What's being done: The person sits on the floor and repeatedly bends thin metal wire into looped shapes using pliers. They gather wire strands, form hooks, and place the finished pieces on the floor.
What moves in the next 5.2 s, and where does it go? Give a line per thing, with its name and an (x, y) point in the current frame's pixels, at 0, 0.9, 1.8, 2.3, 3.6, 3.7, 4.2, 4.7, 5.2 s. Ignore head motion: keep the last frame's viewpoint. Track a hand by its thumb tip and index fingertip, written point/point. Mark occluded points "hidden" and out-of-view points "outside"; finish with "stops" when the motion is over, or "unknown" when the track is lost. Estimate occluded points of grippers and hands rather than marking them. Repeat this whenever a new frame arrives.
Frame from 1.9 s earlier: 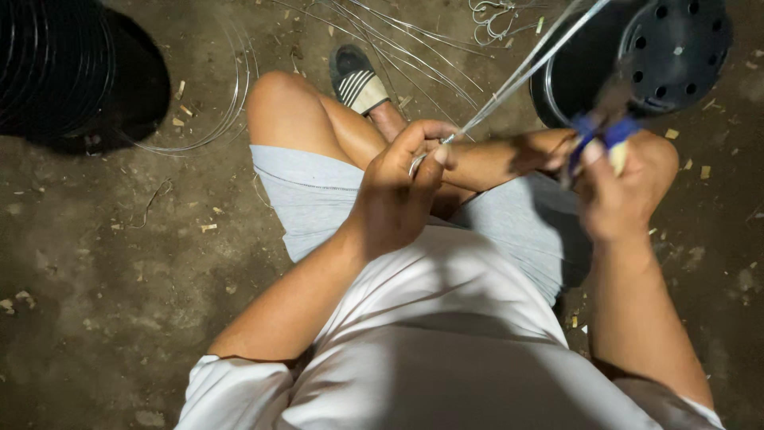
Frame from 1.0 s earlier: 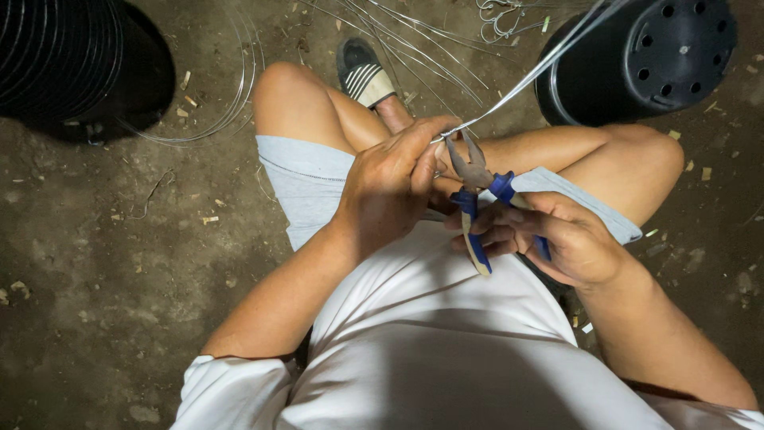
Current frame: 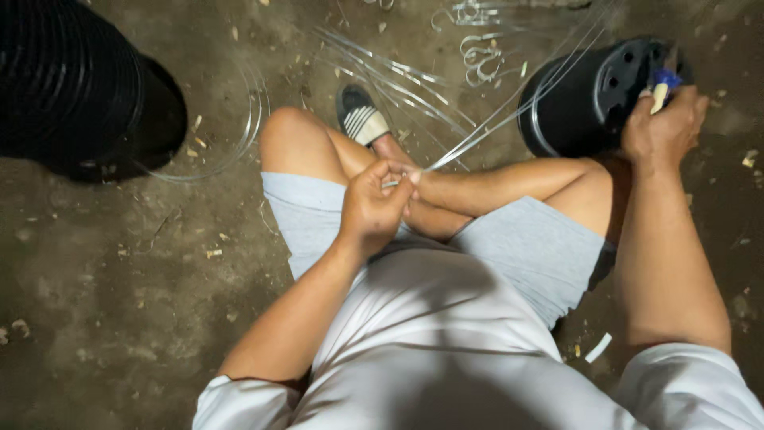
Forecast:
wire hanger with hook and long strands: (472, 139) (447, 198) (426, 176) (406, 177) (379, 189) (382, 178) (258, 71) outside hidden
left hand: (416, 179)/(417, 175) (438, 198)/(429, 189) (349, 201)/(350, 206) (275, 215)/(280, 220) (229, 201)/(236, 204) (227, 199)/(234, 205) (236, 164)/(250, 161) outside (380, 81)/(368, 58)
right hand: (649, 103)/(670, 94) (463, 206)/(448, 176) (538, 175)/(515, 150) (574, 155)/(557, 143) (577, 207)/(551, 169) (585, 182)/(549, 145) (575, 147)/(586, 104) (525, 184)/(527, 161) (522, 165)/(525, 158)

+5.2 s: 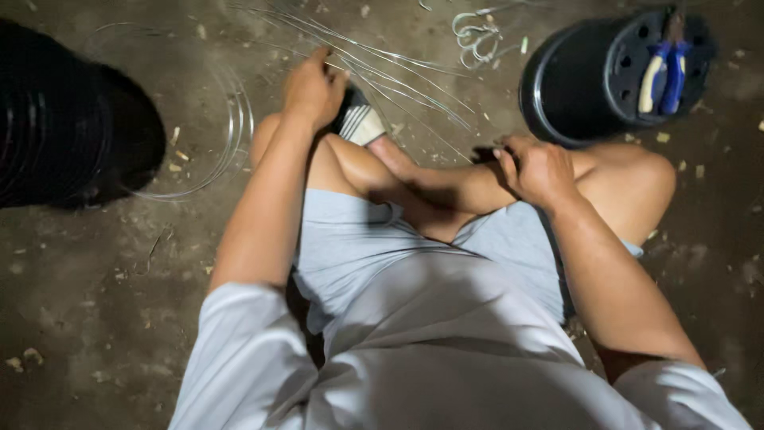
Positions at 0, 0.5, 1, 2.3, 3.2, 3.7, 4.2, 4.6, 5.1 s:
wire hanger with curved hook: hidden hidden hidden (473, 37) (536, 63) (651, 111) (728, 183) (720, 213) (661, 178)
left hand: (344, 78)/(329, 54) (303, 112)/(282, 88) (306, 112)/(294, 97) (314, 106)/(304, 100) (325, 113)/(319, 95) (583, 161)/(599, 122) (641, 205)/(651, 184) (631, 227)/(642, 214) (617, 202)/(611, 192)
right hand: (500, 155)/(503, 146) (485, 111)/(491, 113) (490, 74)/(490, 72) (461, 63)/(457, 54) outside (703, 157)/(702, 148) (744, 220)/(692, 196) (743, 220)/(681, 208) (701, 164)/(648, 174)

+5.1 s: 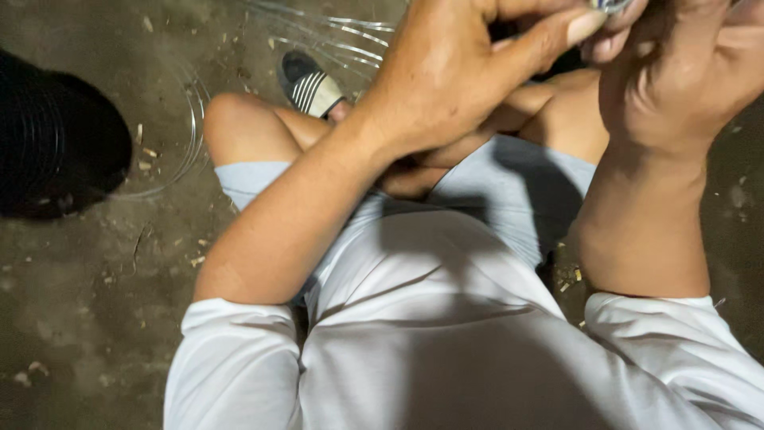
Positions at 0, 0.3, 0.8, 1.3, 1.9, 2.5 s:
wire hanger with curved hook: (611, 5) outside outside outside outside outside
right hand: outside/(605, 20) (472, 26)/(465, 43) (382, 126)/(382, 122) (386, 138)/(384, 133) (387, 115)/(375, 112) (363, 93)/(352, 87)

